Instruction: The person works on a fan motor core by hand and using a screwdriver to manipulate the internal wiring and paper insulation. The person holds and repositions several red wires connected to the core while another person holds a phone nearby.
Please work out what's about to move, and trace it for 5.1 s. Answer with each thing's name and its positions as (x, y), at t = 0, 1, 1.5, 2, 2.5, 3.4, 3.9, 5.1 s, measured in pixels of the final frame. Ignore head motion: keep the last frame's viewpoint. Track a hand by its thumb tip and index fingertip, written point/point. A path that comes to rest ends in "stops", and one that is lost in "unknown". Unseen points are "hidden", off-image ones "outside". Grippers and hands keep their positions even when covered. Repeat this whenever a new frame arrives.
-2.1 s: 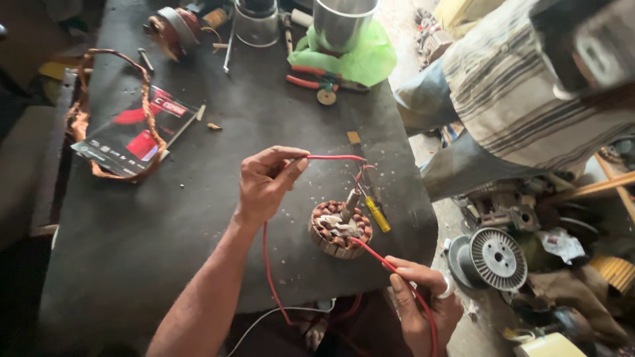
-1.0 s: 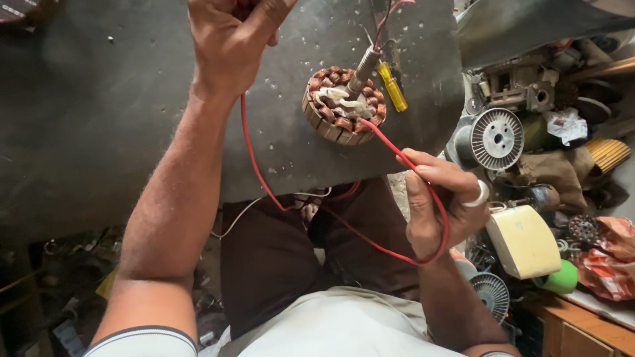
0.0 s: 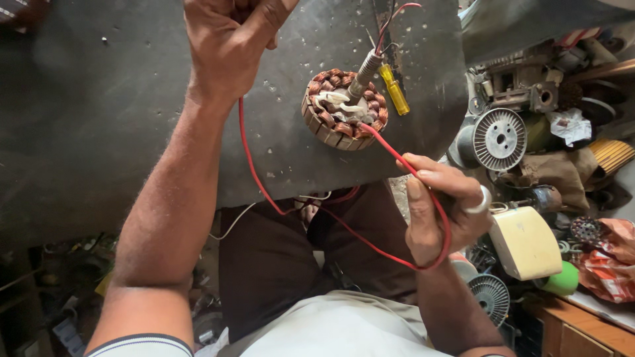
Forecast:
red test lead wire: (446, 228) (447, 224) (447, 224) (450, 236) (455, 238) (448, 223) (451, 224) (434, 226)
left hand: outside/(280, 21) outside/(286, 12) outside/(285, 18) outside outside outside/(283, 9) stops

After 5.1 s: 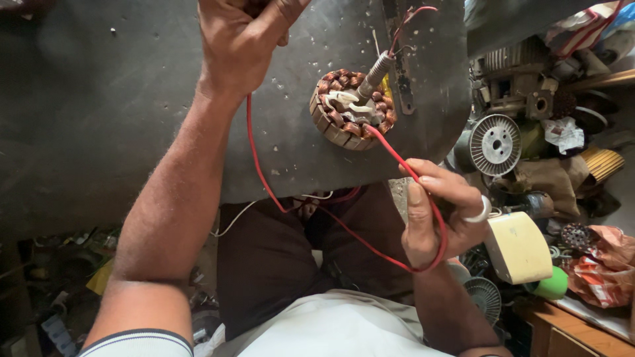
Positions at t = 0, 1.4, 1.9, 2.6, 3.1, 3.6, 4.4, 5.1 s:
red test lead wire: (249, 109) (252, 110) (256, 110) (263, 117) (265, 116) (261, 109) stops
red test lead wire: (443, 230) (408, 241) (400, 246) (389, 259) (392, 260) (407, 241) (403, 246) (413, 250)
left hand: outside/(298, 11) outside/(292, 19) outside/(294, 26) outside stops
right hand: (413, 184)/(431, 179) (385, 194)/(401, 195) (376, 196)/(389, 196) (372, 203)/(379, 204) (373, 204)/(382, 204) (388, 191)/(401, 195) (381, 193)/(395, 197) (390, 197)/(406, 203)

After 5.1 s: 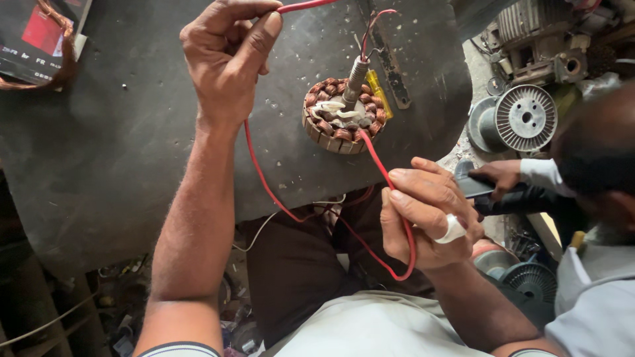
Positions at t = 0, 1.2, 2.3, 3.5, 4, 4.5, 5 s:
red test lead wire: (412, 244) (397, 244) (393, 251) (400, 251) (399, 246) (405, 254) (402, 253)
left hand: (274, 18)/(275, 9) (272, 17)/(273, 8) (276, 12)/(277, 2) (236, 18)/(233, 22) (235, 20)/(234, 26) (246, 31)/(245, 34) (239, 33)/(239, 37)
right hand: (383, 193)/(395, 197) (368, 194)/(374, 194) (369, 200)/(364, 196) (374, 200)/(373, 197) stops

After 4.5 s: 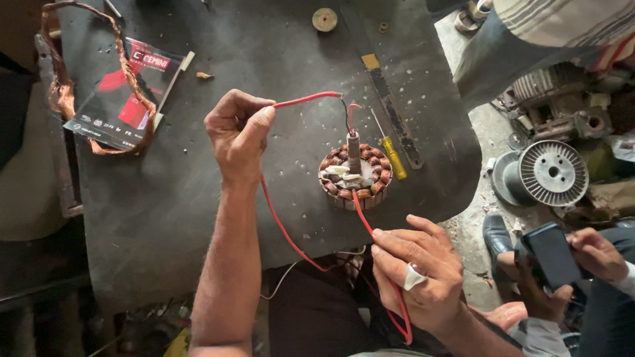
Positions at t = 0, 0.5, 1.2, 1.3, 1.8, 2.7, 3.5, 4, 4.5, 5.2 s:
red test lead wire: (265, 187) (262, 180) (263, 179) (263, 179) (263, 179) (257, 186) (264, 189) (261, 190) (254, 196) (257, 195)
red test lead wire: (402, 305) (399, 304) (394, 291) (395, 291) (399, 295) (487, 224) (453, 200) (432, 203) stops
left hand: (267, 108)/(267, 110) (261, 111)/(261, 114) (257, 106)/(257, 110) (257, 106)/(258, 110) (258, 108)/(259, 110) (254, 106)/(255, 126) (264, 108)/(261, 131) (261, 107)/(262, 133) (262, 108)/(259, 113) (258, 110)/(257, 115)
right hand: (377, 256)/(374, 251) (374, 253)/(372, 249) (371, 246)/(368, 244) (373, 245)/(370, 243) (374, 247)/(370, 249) (409, 177)/(426, 164) (371, 165)/(392, 145) (359, 167)/(373, 145) (359, 177)/(359, 163) (361, 171)/(367, 152)

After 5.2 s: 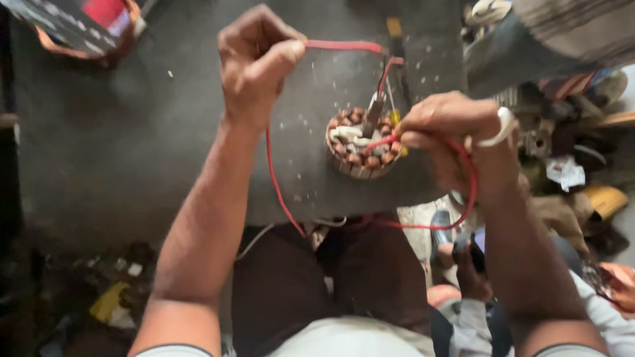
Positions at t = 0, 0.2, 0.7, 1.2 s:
red test lead wire: (473, 183) (471, 183) (462, 191) (450, 208)
left hand: (296, 44)/(293, 50) (290, 46)/(292, 62) (291, 43)/(289, 67) (292, 43)/(287, 69)
right hand: (404, 137)/(423, 116) (403, 141)/(426, 123) (397, 139)/(415, 128) (394, 162)/(399, 152)

